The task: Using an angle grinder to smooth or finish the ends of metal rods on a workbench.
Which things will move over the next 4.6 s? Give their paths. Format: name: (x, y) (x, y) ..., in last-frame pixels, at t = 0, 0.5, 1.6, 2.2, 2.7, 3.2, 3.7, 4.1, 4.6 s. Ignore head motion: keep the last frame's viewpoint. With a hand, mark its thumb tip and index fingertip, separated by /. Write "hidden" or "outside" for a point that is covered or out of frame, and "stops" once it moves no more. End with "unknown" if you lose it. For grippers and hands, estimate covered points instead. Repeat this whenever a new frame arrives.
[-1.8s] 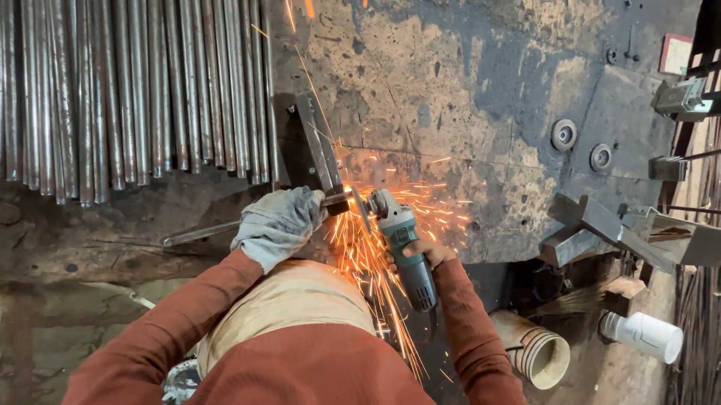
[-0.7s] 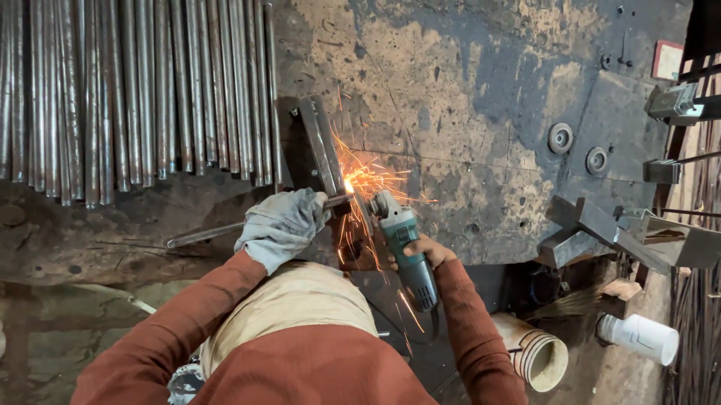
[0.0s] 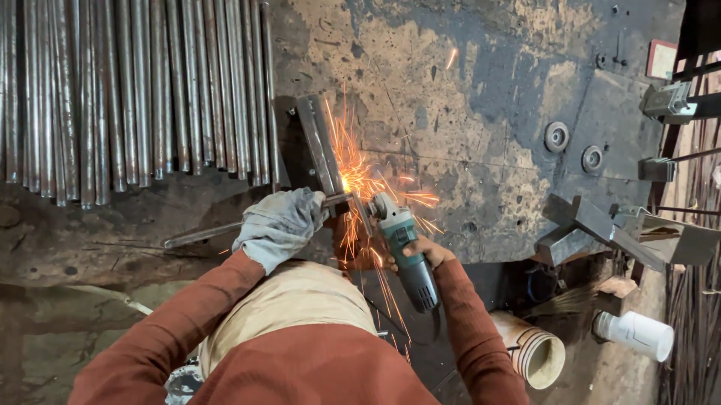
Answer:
green angle grinder with blue disc: (402, 245) (401, 262) (382, 256) stops
steel rod: (258, 220) (259, 224) (256, 215) (255, 221) (256, 211) (252, 214) (254, 206) stops
left hand: (324, 212)/(315, 210) (327, 213)/(318, 205) (322, 204)/(307, 205) (319, 213)/(315, 199) (298, 209)/(298, 187) (318, 205)/(310, 194) (303, 203)/(299, 186) (317, 203)/(308, 194) (323, 200)/(308, 191)
right hand: (407, 253)/(386, 239) (404, 280)/(391, 256) (375, 275)/(368, 249) (378, 273)/(372, 245) (380, 269)/(374, 245) (377, 268)/(372, 242) (377, 268)/(375, 242) (377, 268)/(373, 244) (377, 274)/(373, 246)

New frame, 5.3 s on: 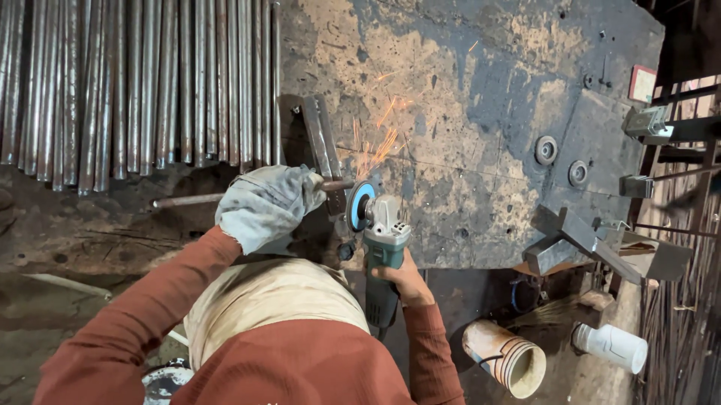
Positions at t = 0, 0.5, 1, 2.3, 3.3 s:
left hand: (320, 193)/(306, 193) (313, 196)/(310, 187) (313, 191)/(301, 191) (280, 190)/(289, 170) (316, 179)/(304, 185)
right hand: (375, 273)/(373, 244) (368, 273)/(370, 258) (361, 266)/(367, 252) (365, 265)/(377, 244) (381, 259)/(370, 247)

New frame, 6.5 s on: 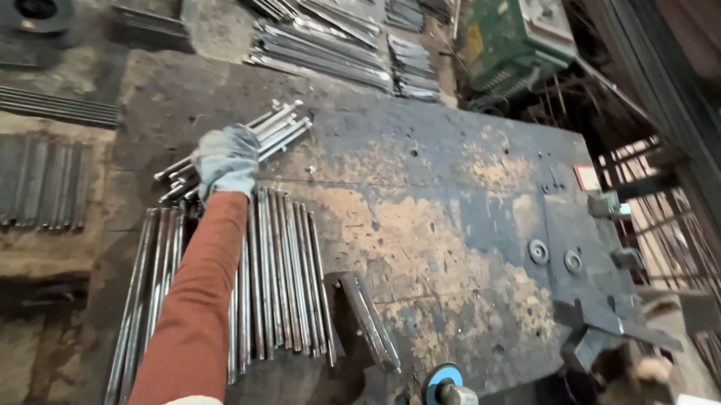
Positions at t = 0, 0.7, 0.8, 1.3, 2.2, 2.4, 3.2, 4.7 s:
green angle grinder with blue disc: hidden (453, 391) (447, 378) (403, 312) (406, 286) (410, 291) (421, 297) (400, 295)
left hand: (242, 133)/(240, 142) (257, 129)/(249, 139) (269, 144)/(261, 152) (314, 232)/(307, 232) (359, 291)/(354, 279) (354, 295)/(351, 282) (261, 128)/(231, 94) (292, 241)/(297, 211)

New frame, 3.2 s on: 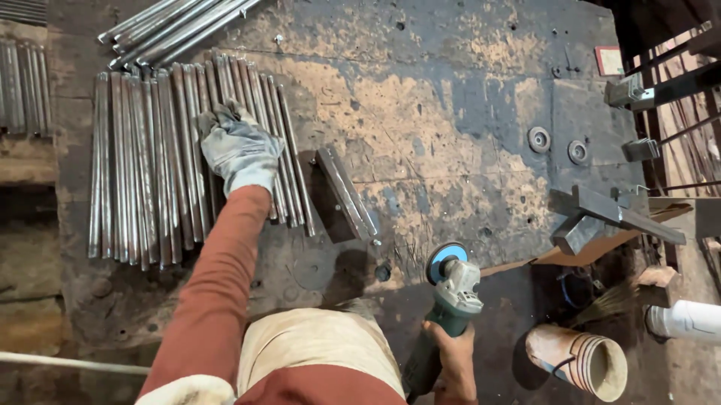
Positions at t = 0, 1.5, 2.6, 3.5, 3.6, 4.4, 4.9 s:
green angle grinder with blue disc: (453, 309) (431, 308) (411, 299) (411, 293) (410, 294) (408, 290) (415, 300)
steel rod: hidden (289, 265) (292, 292) (291, 287) (291, 288) (295, 286) (298, 279)
left hand: (289, 151)/(260, 120) (324, 260)/(327, 230) (326, 272)/(337, 251) (329, 264)/(332, 251) (335, 258)/(325, 268) (329, 270)/(328, 243) (331, 267)/(335, 242)
right hand: (429, 324)/(439, 314) (418, 327)/(432, 307) (402, 321)/(409, 290) (403, 316)/(405, 296) (402, 316)/(404, 297) (399, 313)/(403, 298) (408, 323)/(413, 300)

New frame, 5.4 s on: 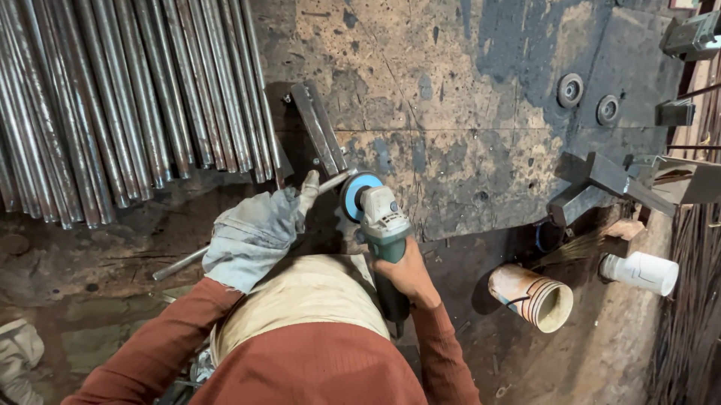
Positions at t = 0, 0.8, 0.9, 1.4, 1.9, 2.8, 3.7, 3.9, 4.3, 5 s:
left hand: (302, 203)/(310, 191) (296, 210)/(308, 170) (296, 211)/(308, 173) (298, 214)/(312, 174) (307, 216)/(308, 181) (300, 212)/(314, 175) (303, 214)/(312, 182) (304, 214)/(310, 180) (300, 212)/(308, 177) (308, 203)/(302, 196)
right hand: (371, 262)/(379, 236) (372, 263)/(373, 244) (374, 265)/(376, 244) (373, 262)/(377, 242) (372, 261)/(377, 241) (384, 269)/(396, 246) (375, 263)/(378, 243) stops

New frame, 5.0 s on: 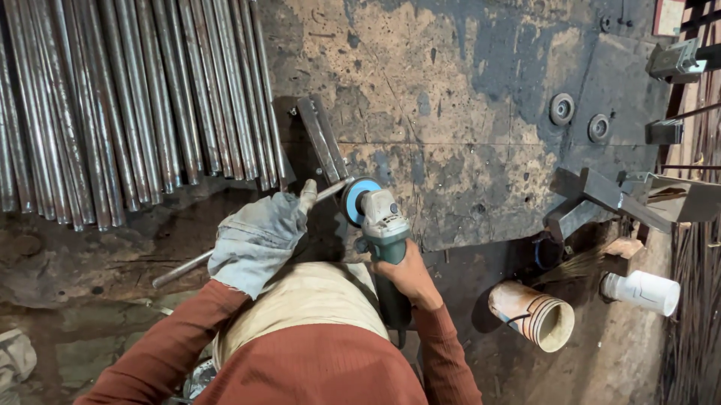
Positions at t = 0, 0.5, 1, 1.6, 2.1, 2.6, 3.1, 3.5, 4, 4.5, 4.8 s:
left hand: (307, 206)/(301, 200) (293, 210)/(305, 178) (301, 214)/(311, 182) (306, 210)/(303, 190) (304, 214)/(305, 189) (301, 209)/(304, 197) (309, 213)/(313, 182) (315, 195)/(293, 215) (312, 205)/(306, 196) (311, 212)/(312, 188) (312, 214)/(312, 185)
right hand: (375, 266)/(378, 248) (371, 265)/(374, 247) (370, 263)/(374, 246) (370, 263)/(375, 246) (369, 262)/(372, 245) (369, 261)/(373, 243) (374, 269)/(380, 247) (371, 264)/(378, 246) (378, 257)/(386, 235) stops

